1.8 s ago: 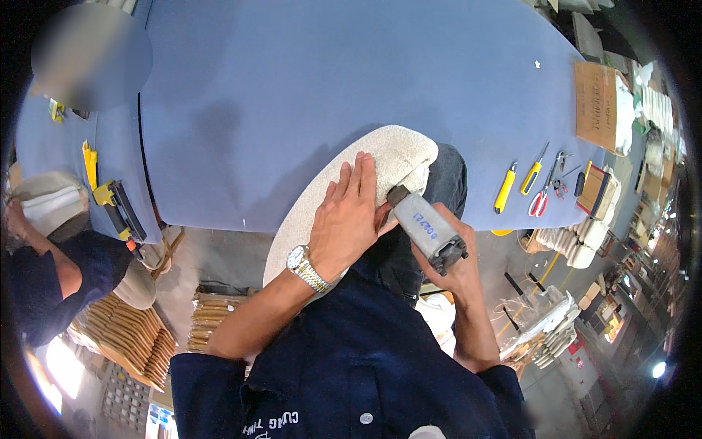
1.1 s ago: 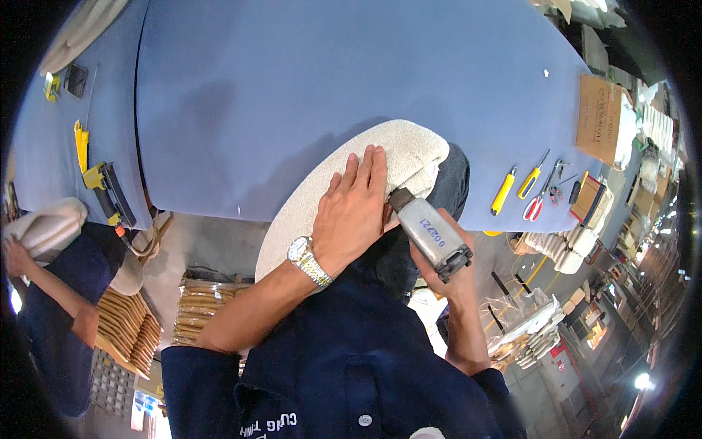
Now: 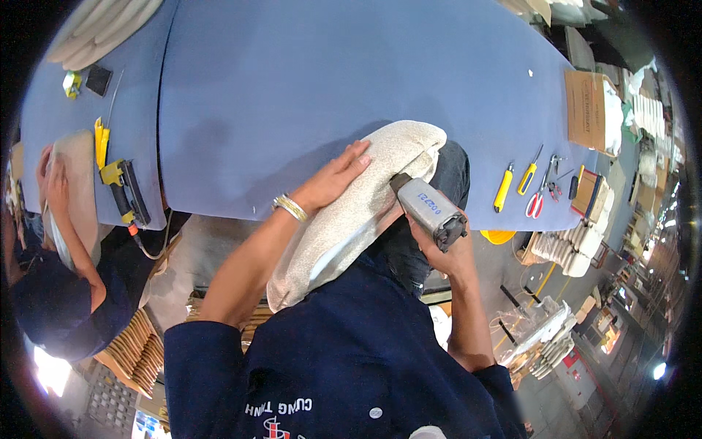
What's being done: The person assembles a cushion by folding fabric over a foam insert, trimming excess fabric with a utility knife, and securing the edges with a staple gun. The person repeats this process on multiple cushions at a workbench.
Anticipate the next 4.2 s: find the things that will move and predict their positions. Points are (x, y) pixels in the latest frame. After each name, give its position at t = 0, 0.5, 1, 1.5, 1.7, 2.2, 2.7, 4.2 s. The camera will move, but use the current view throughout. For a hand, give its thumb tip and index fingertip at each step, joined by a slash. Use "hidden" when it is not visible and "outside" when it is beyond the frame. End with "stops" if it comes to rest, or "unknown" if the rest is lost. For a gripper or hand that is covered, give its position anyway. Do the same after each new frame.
beige fabric-covered cushion: (351, 211) (351, 204) (402, 141) (405, 136) stops
silver pneumatic staple gun: (429, 211) (453, 236) (528, 265) (490, 240) (491, 239) (506, 327) (501, 310) (510, 297)
left hand: (369, 159)/(367, 142) (370, 202)/(364, 146) (472, 205)/(486, 158) (429, 233)/(414, 211) (384, 223)/(373, 215) (435, 278)/(434, 268) (453, 258)/(447, 249) (599, 198)/(594, 189)
right hand: (412, 226)/(419, 208) (426, 245)/(428, 230) (524, 269)/(528, 232) (505, 243)/(502, 213) (509, 243)/(505, 215) (519, 349)/(528, 323) (510, 317)/(516, 298) (510, 294)/(506, 299)

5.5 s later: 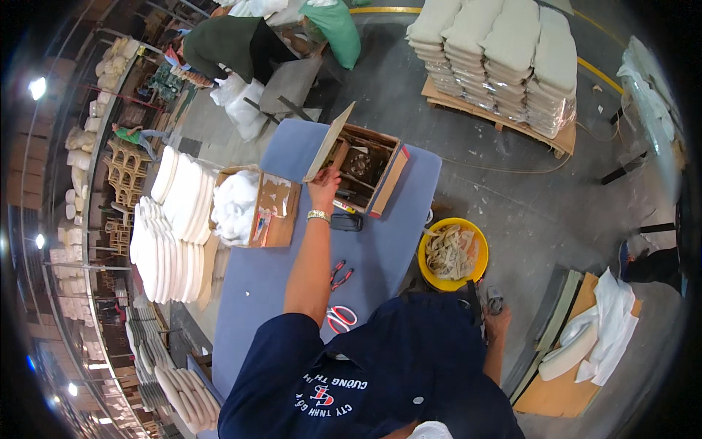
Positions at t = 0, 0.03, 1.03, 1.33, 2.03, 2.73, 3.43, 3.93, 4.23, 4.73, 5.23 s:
silver pneumatic staple gun: (494, 301) (492, 301) (495, 303) hidden hidden hidden (489, 274) (497, 294) (541, 338) (542, 361) outside
hinged wooden box lid: (330, 140) (322, 143) (365, 139) (359, 138) (351, 135) (360, 157) stops
strip of staples: hidden hidden hidden hidden hidden (345, 238) (334, 253) stops
strip of staples: hidden hidden hidden hidden hidden (343, 239) (281, 260) (401, 317) (468, 373) outside outside
left hand: (333, 170)/(333, 167) (324, 173)/(325, 170) (371, 178)/(369, 172) (364, 182)/(362, 177) (363, 185)/(365, 181) (341, 248)/(339, 240) (292, 259)/(282, 245) (403, 320)/(400, 293) (469, 375)/(471, 351) (492, 419)/(496, 402) outside

